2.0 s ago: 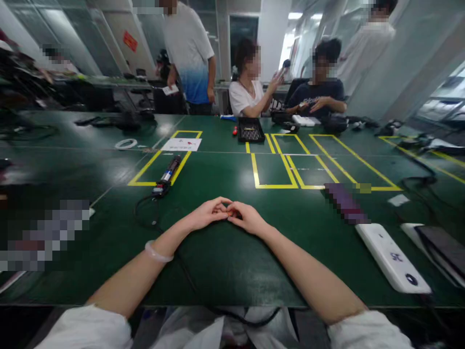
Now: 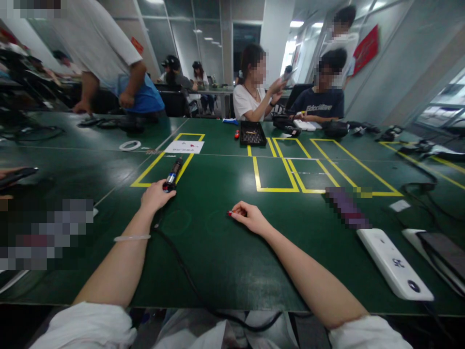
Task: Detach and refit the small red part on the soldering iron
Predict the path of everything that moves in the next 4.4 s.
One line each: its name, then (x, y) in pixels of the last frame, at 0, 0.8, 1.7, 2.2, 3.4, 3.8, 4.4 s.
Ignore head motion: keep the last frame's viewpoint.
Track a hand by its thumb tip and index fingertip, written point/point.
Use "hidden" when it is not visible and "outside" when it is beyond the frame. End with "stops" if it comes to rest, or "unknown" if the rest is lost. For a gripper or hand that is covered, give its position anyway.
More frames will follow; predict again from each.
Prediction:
black and blue corded soldering iron: (172, 175) (234, 196) (238, 197) (237, 195) (175, 175) stops
small red part: (229, 213) (231, 213) hidden hidden hidden (208, 194) (231, 212)
left hand: (176, 191)/(168, 181) (228, 217)/(231, 198) (232, 220)/(235, 200) (231, 214)/(232, 197) (174, 188)/(170, 186) (208, 196)/(210, 193) (230, 214)/(234, 208)

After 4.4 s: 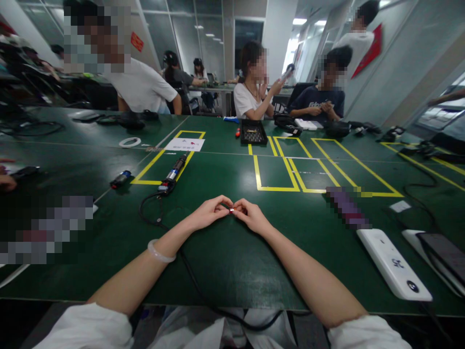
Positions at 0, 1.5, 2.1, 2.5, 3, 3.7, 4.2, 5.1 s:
black and blue corded soldering iron: (172, 174) (173, 174) (207, 182) (234, 194) (235, 195) (209, 180) (177, 173) (175, 170)
left hand: (230, 212)/(234, 206) (176, 187)/(167, 179) (207, 200)/(202, 188) (228, 215)/(228, 199) (230, 218)/(231, 199) (206, 195)/(203, 183) (176, 186)/(169, 177) (186, 183)/(185, 181)

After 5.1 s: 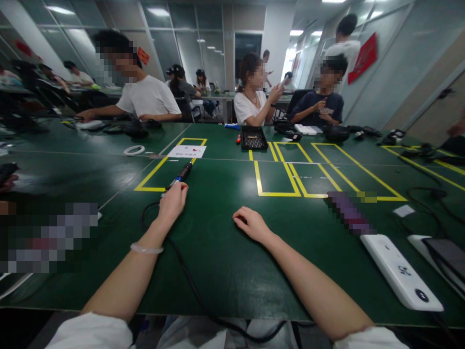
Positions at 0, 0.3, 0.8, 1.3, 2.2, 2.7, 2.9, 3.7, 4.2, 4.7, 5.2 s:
black and blue corded soldering iron: (179, 178) (178, 181) (178, 181) (178, 181) (178, 181) (177, 182) (186, 183) (235, 202) (236, 202) (210, 189) (177, 184)
left hand: (188, 190)/(188, 189) (231, 216)/(234, 212) (234, 221)/(236, 208) (233, 216)/(233, 212) (194, 191)/(187, 179) (179, 197)/(172, 187) (189, 201)/(181, 190) (227, 226)/(233, 208) (234, 221)/(234, 203) (207, 205)/(205, 191) (177, 197)/(172, 184)

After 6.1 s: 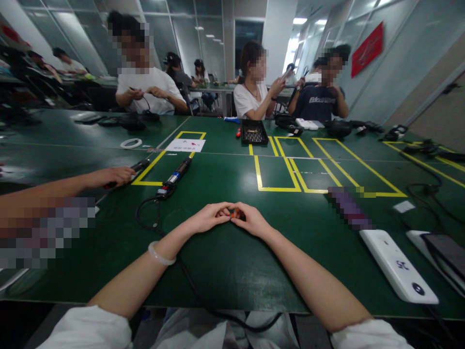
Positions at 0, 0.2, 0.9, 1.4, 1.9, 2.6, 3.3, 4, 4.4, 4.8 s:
black and blue corded soldering iron: (174, 178) (174, 178) (174, 178) (174, 178) (175, 177) (208, 185) (236, 196) (216, 183) (177, 175) (174, 176)
left hand: (231, 218)/(238, 207) (232, 217)/(238, 202) (233, 215)/(237, 209) (228, 207)/(230, 203) (177, 190)/(167, 184) (208, 204)/(204, 191) (233, 221)/(232, 201) (213, 200)/(211, 185) (177, 189)/(172, 177) (174, 190)/(169, 185)
right hand: (233, 220)/(229, 212) (232, 221)/(229, 217) (236, 207)/(237, 218) (233, 214)/(235, 212) (234, 216)/(234, 213) (231, 216)/(232, 213) (233, 219)/(233, 216) (238, 215)/(236, 215) stops

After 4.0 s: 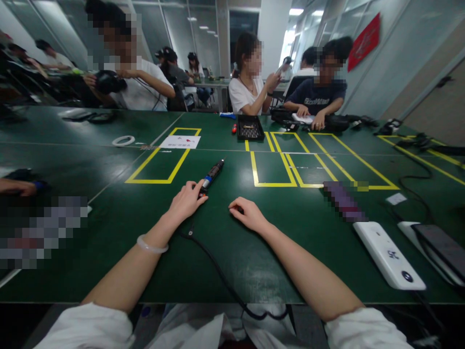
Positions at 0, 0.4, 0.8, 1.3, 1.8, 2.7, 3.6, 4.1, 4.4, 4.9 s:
black and blue corded soldering iron: (209, 179) (169, 172) (165, 172) (159, 174) (159, 174) (159, 174) (165, 173) (216, 185) (226, 193) (226, 192)
small red part: hidden hidden hidden (194, 189) (227, 211) (223, 207) (223, 208) (223, 206) (223, 210) hidden
left hand: (207, 197)/(205, 181) (170, 186)/(164, 175) (167, 188)/(161, 182) (195, 188)/(196, 186) (223, 213)/(228, 202) (222, 207)/(224, 205) (171, 189)/(161, 181) (214, 207)/(210, 195) (221, 216)/(223, 202) (225, 212)/(225, 197)

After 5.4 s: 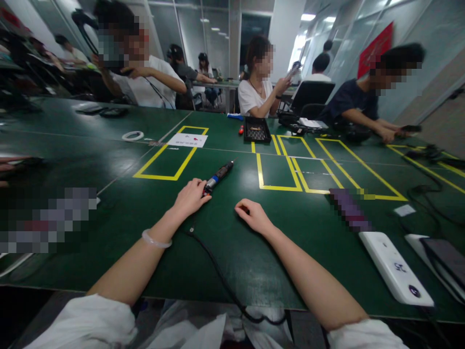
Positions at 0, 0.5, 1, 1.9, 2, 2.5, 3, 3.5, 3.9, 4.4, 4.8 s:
black and blue corded soldering iron: (215, 179) (175, 170) (176, 168) (173, 171) (173, 171) (173, 171) (174, 170) (217, 182) (240, 191) (243, 191) (221, 182)
left hand: (210, 197)/(208, 184) (171, 184)/(166, 174) (182, 178)/(181, 176) (234, 212)/(236, 207) (235, 211)/(237, 208) (218, 193)/(218, 189) (174, 187)/(166, 177) (216, 201)/(211, 188) (231, 215)/(234, 198) (235, 212)/(236, 194) (216, 199)/(212, 182)

